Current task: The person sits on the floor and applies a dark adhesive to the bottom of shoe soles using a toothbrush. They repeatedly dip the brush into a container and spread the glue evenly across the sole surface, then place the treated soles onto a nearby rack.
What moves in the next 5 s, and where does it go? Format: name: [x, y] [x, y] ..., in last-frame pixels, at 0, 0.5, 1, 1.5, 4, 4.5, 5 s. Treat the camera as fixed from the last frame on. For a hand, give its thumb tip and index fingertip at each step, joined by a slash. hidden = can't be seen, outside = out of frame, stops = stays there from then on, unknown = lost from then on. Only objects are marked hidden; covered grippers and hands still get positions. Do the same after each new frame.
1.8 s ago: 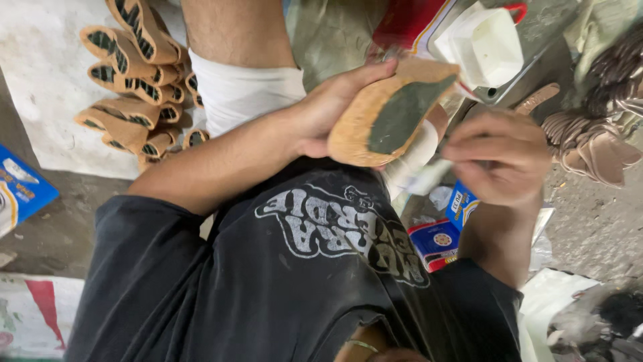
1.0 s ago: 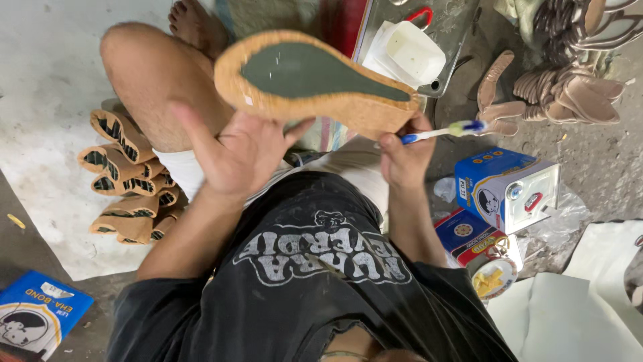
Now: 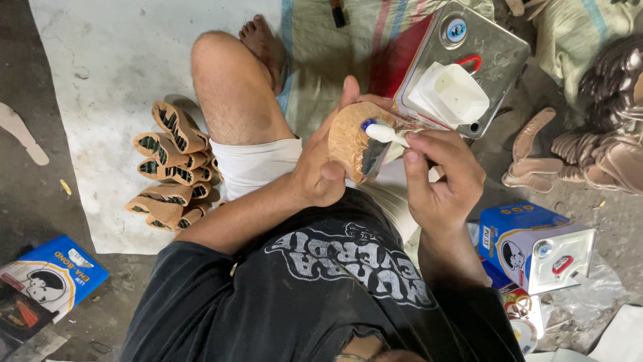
white and blue toothbrush: [400, 138] [399, 145] [389, 150] [390, 148] [365, 61] [369, 79] [445, 95]
cork wedge sole with dark green center: [364, 141] [359, 145] [354, 142] [350, 133] hidden hidden hidden
cork wedge sole with dark green center: hidden hidden hidden hidden [199, 128] [214, 113] [105, 72]
left hand: [325, 171]/[360, 82] [321, 168]/[383, 115] [314, 159]/[373, 103] [289, 107]/[356, 55] unknown
right hand: [411, 148]/[416, 139] [410, 147]/[415, 140] [405, 146]/[409, 142] [416, 149]/[417, 140] [333, 58]/[349, 34] [338, 72]/[353, 52] [436, 82]/[447, 70]

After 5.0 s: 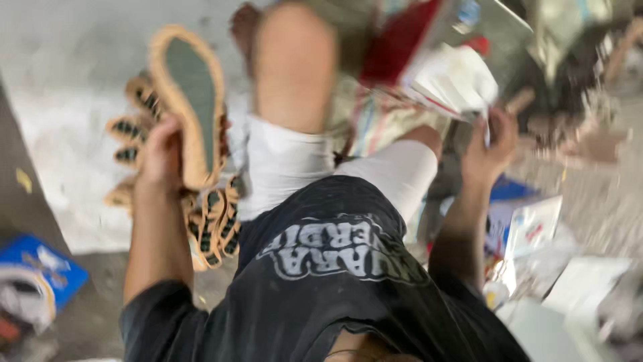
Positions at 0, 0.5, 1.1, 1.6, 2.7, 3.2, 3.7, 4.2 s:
white and blue toothbrush: [486, 126] [506, 128] [470, 164] [466, 157] [450, 179] [438, 191] [486, 108] [455, 167]
cork wedge sole with dark green center: [191, 103] [403, 138] [454, 164] [463, 181] [442, 168] [408, 150] [395, 133] [456, 141]
left hand: [173, 118]/[212, 107] [346, 119]/[366, 129] [396, 180]/[401, 165] [413, 192]/[413, 179] [412, 171]/[423, 162] [373, 129]/[387, 130] [357, 135]/[364, 120] [400, 174]/[402, 139]
right hand: [480, 113]/[491, 103] [485, 119]/[485, 110] [477, 174]/[484, 164] [470, 167]/[479, 160] [458, 177]/[467, 174] [450, 181]/[456, 176] [494, 117]/[493, 111] [463, 172]/[466, 163]

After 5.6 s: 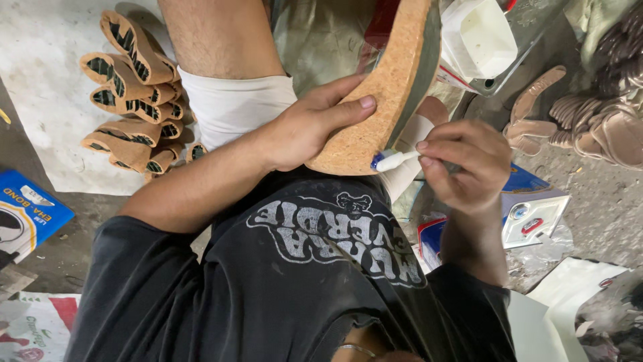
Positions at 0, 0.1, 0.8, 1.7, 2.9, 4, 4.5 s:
white and blue toothbrush: [408, 156] [413, 159] [417, 121] [413, 124] [524, 92] [469, 55] [420, 95]
cork wedge sole with dark green center: [390, 96] [391, 101] [392, 62] [376, 109] outside [385, 42] [373, 26]
left hand: [371, 102]/[391, 83] [370, 104]/[387, 93] [343, 77]/[362, 42] [355, 95]/[382, 85] [346, 94]/outside outside outside
right hand: [424, 151]/[427, 146] [437, 151]/[438, 146] [427, 127]/[433, 117] [436, 122]/[436, 113] [524, 119]/[535, 95] [473, 72]/[490, 62] [427, 101]/[437, 91]

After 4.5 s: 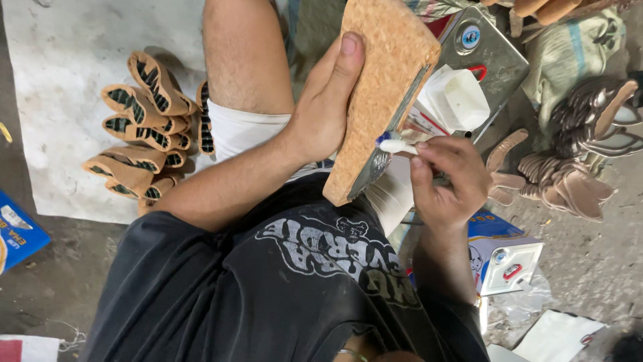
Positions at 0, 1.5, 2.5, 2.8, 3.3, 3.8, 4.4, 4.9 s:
white and blue toothbrush: [410, 149] [412, 171] [374, 177] [376, 190] [481, 172] [488, 166] [420, 149] [415, 162]
cork wedge sole with dark green center: [380, 96] [371, 117] [369, 134] [369, 139] [354, 174] [394, 113] [393, 128] [382, 152]
left hand: [346, 43]/[389, 47] [352, 112]/[362, 83] [356, 111]/[372, 97] [353, 111]/[381, 119] [341, 105]/[389, 160] [359, 143]/[359, 66] [378, 183]/[384, 111] [377, 202]/[390, 113]
right hand: [416, 154]/[423, 146] [420, 180]/[423, 171] [388, 175]/[391, 171] [390, 183]/[391, 178] [427, 186]/[465, 138] [443, 162]/[447, 138] [427, 161]/[436, 150] [421, 166]/[430, 157]

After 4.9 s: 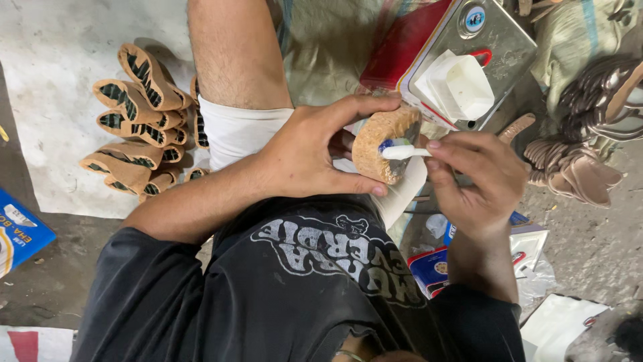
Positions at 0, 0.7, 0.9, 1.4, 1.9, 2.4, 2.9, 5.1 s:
white and blue toothbrush: [420, 152] [424, 169] [436, 158] [611, 194] [534, 169] [417, 97] [451, 178] hidden
cork wedge sole with dark green center: [386, 143] [392, 158] [394, 162] [398, 141] [415, 28] outside outside hidden
left hand: [381, 196]/[394, 100] [381, 204]/[403, 114] [380, 207]/[405, 118] [348, 164]/[387, 68] [307, 30]/outside [339, 73]/outside [177, 125]/[155, 63] [188, 28]/[162, 11]
right hand: [427, 155]/[437, 146] [445, 163]/[448, 155] [449, 155]/[453, 147] [555, 211]/[543, 162] [447, 155]/[484, 96] [359, 75]/[393, 29] [399, 108]/[364, 58] [325, 106]/[336, 113]

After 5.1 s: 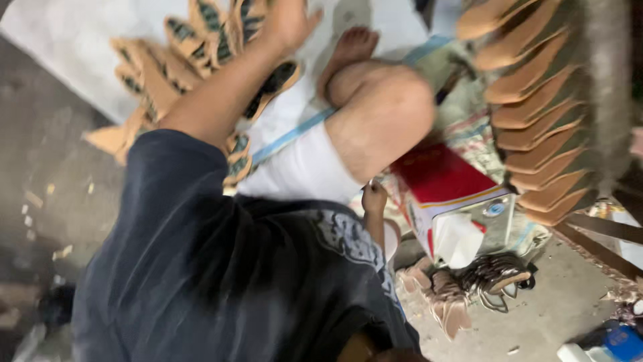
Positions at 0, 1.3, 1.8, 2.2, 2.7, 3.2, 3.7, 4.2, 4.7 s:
white and blue toothbrush: hidden [505, 233] [485, 256] [465, 262] [468, 267] [463, 265] [449, 266] [421, 273] [488, 240]
cork wedge sole with dark green center: [271, 90] [279, 79] [414, 165] [435, 231] [452, 250] [445, 255] [448, 250] [449, 238] [417, 213]
left hand: [308, 23]/outside [261, 76]/[291, 86] [406, 163]/[407, 174] [424, 254]/[414, 238] [444, 271]/[439, 250] [440, 272]/[424, 260] [446, 258]/[437, 250] [447, 239]/[446, 232] [415, 215]/[417, 208]
right hand: [364, 164]/[365, 173] [494, 243]/[496, 234] [489, 267]/[491, 261] [460, 274]/[467, 270] [467, 272]/[477, 274] [467, 271]/[473, 271] [453, 268]/[463, 268] [427, 277]/[433, 274] [489, 248]/[492, 242]

